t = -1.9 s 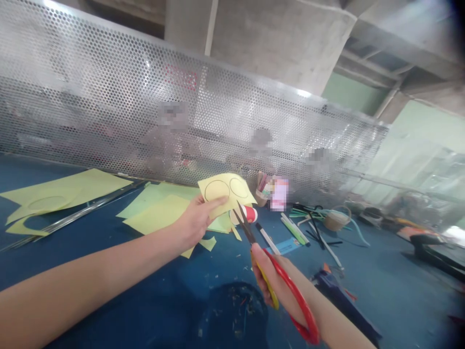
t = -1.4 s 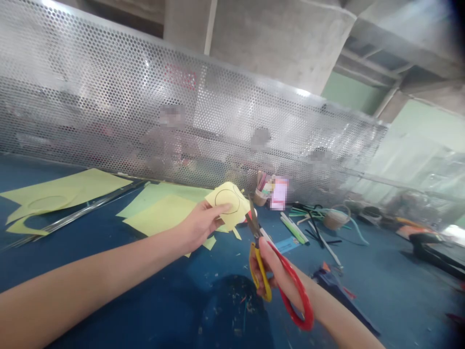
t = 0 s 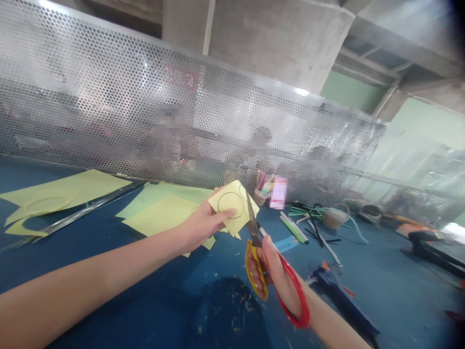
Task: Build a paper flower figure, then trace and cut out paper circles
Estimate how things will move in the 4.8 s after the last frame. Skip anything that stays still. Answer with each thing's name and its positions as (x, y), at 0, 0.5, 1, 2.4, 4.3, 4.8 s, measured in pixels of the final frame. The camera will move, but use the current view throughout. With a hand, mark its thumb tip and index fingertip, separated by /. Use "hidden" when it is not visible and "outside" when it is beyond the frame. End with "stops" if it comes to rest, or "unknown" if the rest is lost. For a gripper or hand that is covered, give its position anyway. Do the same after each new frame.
yellow paper with traced circles: (233, 207) (233, 207) (233, 206) (232, 206) hidden (249, 219)
left hand: (240, 210)/(234, 184) (238, 209)/(235, 186) (238, 208)/(235, 186) (232, 202)/(233, 186) unknown
right hand: (262, 233)/(254, 270) (263, 236)/(261, 276) (264, 237)/(262, 275) unknown

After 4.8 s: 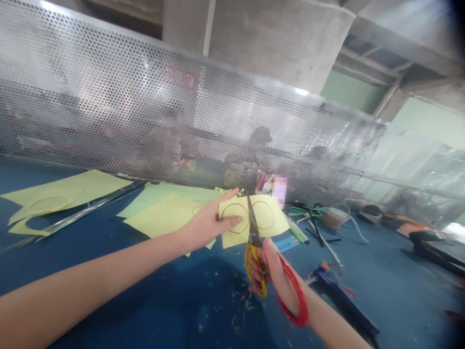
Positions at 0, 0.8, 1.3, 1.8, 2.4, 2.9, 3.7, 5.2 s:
yellow paper with traced circles: (248, 218) (247, 218) (248, 217) (248, 217) (251, 217) (251, 217) (250, 217) (236, 210)
left hand: (240, 220)/(237, 190) (240, 217)/(237, 189) (239, 215)/(236, 187) (239, 214)/(235, 186) (238, 210)/(242, 196) (239, 210)/(242, 197) (237, 207)/(231, 183) (234, 206)/(234, 202)

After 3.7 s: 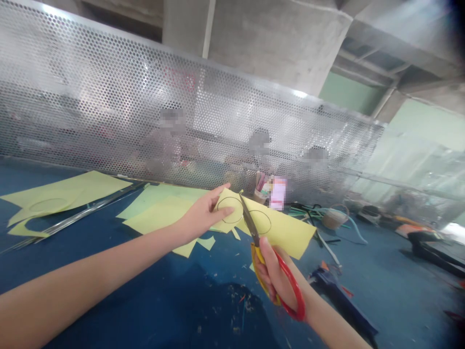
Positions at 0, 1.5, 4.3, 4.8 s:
yellow paper with traced circles: (248, 217) (234, 211) (240, 215) (240, 215)
left hand: (236, 208)/(230, 184) (232, 206)/(233, 202) (241, 213)/(243, 213) (242, 213)/(244, 210)
right hand: (256, 235)/(264, 269) (261, 237)/(257, 276) unknown

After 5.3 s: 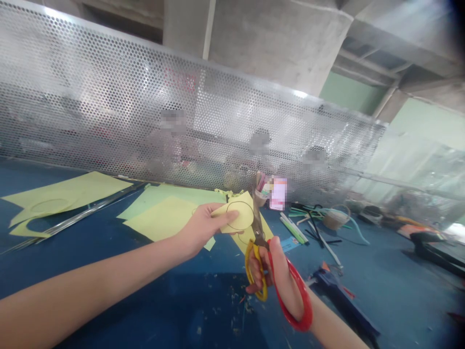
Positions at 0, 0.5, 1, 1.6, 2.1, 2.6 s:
left hand: (240, 213)/(243, 210) (239, 213)/(242, 211) (240, 213)/(240, 210) (236, 211)/(239, 208) (235, 208)/(238, 211) (235, 204)/(238, 202)

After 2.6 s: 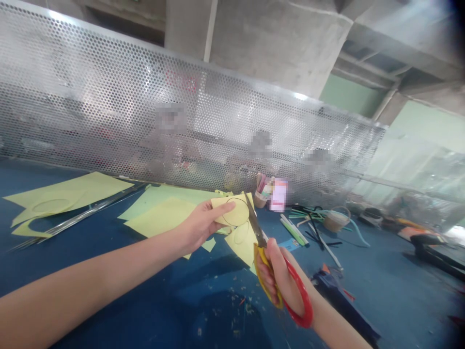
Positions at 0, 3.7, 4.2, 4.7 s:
left hand: (236, 205)/(239, 203) (241, 218)/(242, 213) (239, 215)/(240, 211) (236, 211)/(240, 209)

